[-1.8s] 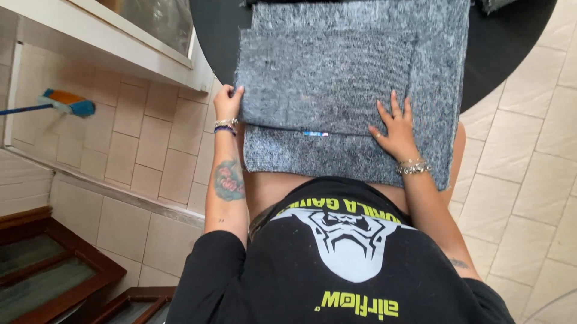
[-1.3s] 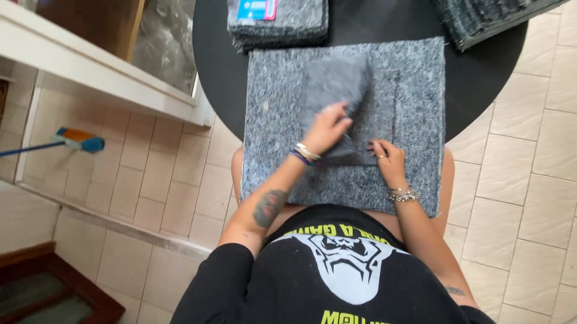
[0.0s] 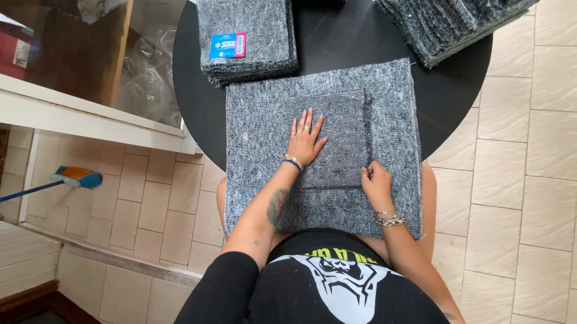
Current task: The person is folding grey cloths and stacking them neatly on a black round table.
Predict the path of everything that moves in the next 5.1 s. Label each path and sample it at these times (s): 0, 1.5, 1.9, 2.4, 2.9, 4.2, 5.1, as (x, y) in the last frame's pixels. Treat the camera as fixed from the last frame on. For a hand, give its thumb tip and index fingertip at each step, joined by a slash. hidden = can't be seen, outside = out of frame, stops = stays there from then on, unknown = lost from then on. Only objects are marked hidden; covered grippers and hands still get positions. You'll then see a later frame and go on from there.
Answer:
grey cloth with blue label: (332, 142) (331, 142) (330, 144) (325, 147) (299, 148) (233, 23) (237, 19)
left hand: (327, 135)/(321, 115) (319, 179)/(318, 155) (310, 197)/(319, 178) (306, 180)/(314, 169) (281, 166)/(264, 149) (280, 165)/(272, 147) (278, 162)/(270, 145)
right hand: (363, 168)/(366, 175) (364, 186)/(373, 184) (343, 195)/(343, 181) (334, 185)/(324, 169) (333, 154)/(315, 153) (274, 31)/(259, 11) (239, 64)/(228, 44)

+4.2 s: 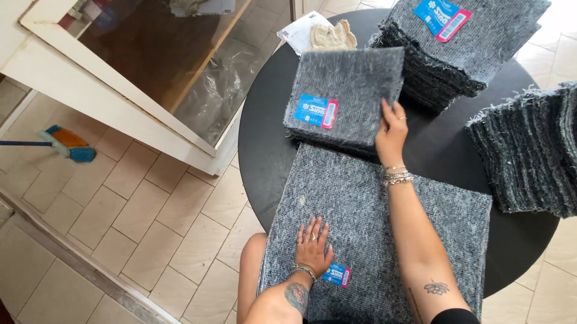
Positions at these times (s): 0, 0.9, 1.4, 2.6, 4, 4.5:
grey cloth with blue label: (344, 96) (351, 96) (352, 96) (349, 114) stops
grey cloth with blue label: (370, 243) (370, 243) (370, 243) (370, 243) (371, 250) (389, 274)
left hand: (332, 246)/(327, 222) (332, 244)/(327, 221) (332, 245)/(328, 221) (333, 246)/(329, 223) (265, 282)/(261, 265) (246, 282)/(254, 267)
right hand: (384, 122)/(381, 101) (333, 134)/(334, 114) (335, 124)/(331, 111) (368, 231)/(374, 209) outside outside

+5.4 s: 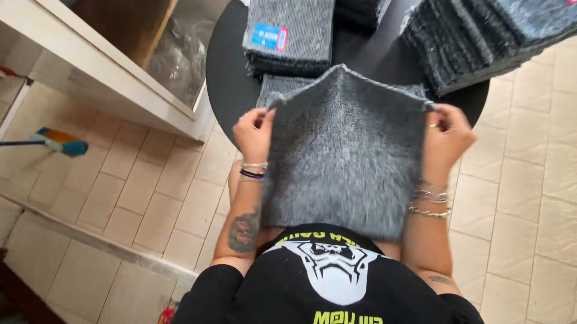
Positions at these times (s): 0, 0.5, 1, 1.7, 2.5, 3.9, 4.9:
grey cloth with blue label: (344, 153) (345, 168) (350, 179) (344, 195) (391, 201) (343, 141) (340, 144)
left hand: (270, 115)/(269, 109) (336, 153)/(329, 143) (343, 195)/(339, 183) (342, 214)/(341, 212) (316, 219)/(317, 211) (266, 155)/(257, 146) (265, 155)/(253, 161)
right hand: (436, 116)/(434, 106) (353, 148)/(360, 151) (347, 187)/(346, 188) (345, 212)/(350, 203) (455, 215)/(452, 207) (399, 188)/(412, 177) (324, 193)/(325, 168)

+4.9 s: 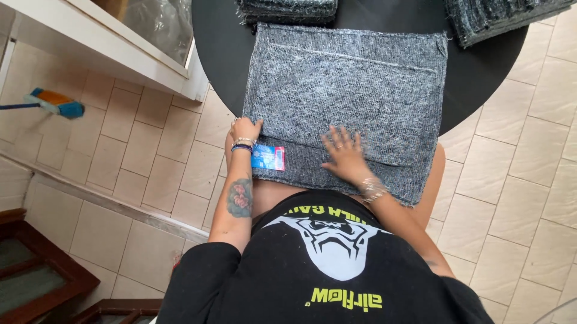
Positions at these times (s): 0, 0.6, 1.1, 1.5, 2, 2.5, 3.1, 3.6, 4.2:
grey cloth with blue label: (344, 106) (386, 96) (384, 109) (383, 111) (380, 113) (387, 115) (357, 114) (366, 148) outside
left hand: (263, 120)/(250, 126) (371, 131)/(369, 133) (353, 128)/(350, 107) (362, 107)/(359, 83) (367, 104)/(369, 77) (336, 138)/(328, 123) (338, 122)/(329, 102) (302, 130)/(291, 109) (300, 116)/(296, 96)
right hand: (324, 163)/(325, 135) (421, 118)/(392, 116) (407, 130)/(418, 119) (403, 145)/(420, 131) (396, 156)/(422, 135) (367, 177)/(364, 139) (365, 160)/(353, 154) (383, 130)/(360, 120) outside

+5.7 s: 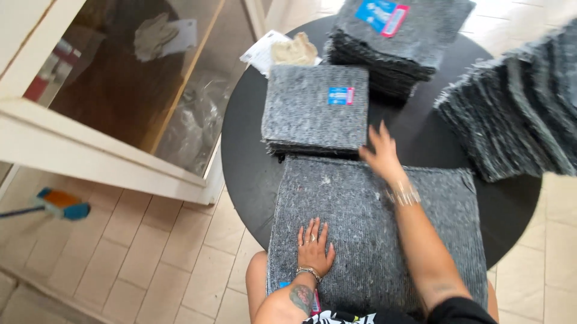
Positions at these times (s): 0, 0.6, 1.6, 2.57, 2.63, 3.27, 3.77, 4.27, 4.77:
grey cloth with blue label: (370, 243) (370, 243) (379, 250) outside outside outside outside outside outside
left hand: (333, 245)/(327, 223) (328, 242)/(323, 222) (276, 303)/(270, 297) outside outside outside outside outside outside
right hand: (364, 148)/(376, 125) outside outside outside outside outside outside outside outside

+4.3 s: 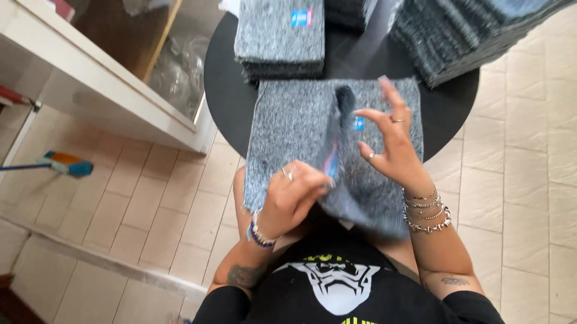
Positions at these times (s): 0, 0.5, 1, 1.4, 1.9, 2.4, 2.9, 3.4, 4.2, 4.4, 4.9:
grey cloth with blue label: (347, 171) (324, 166) (372, 155) (369, 121) (332, 131) stops
left hand: (325, 183)/(330, 178) (259, 147)/(265, 144) (240, 164)/(241, 158) (283, 128)/(278, 118) (263, 169)/(262, 165) (267, 163)/(260, 166) (265, 164)/(258, 167) (323, 144)/(316, 127) (323, 129)/(305, 114) (305, 118)/(292, 104) (279, 149)/(265, 139)
right hand: (359, 141)/(357, 114) (406, 125)/(415, 114) (492, 126)/(519, 115) (416, 25)/outside (364, 180)/(362, 172) (407, 152)/(412, 156) (407, 163)/(409, 164) (315, 135)/(319, 124) (370, 99)/(383, 86) (374, 113)/(385, 98) (387, 139)/(394, 128)

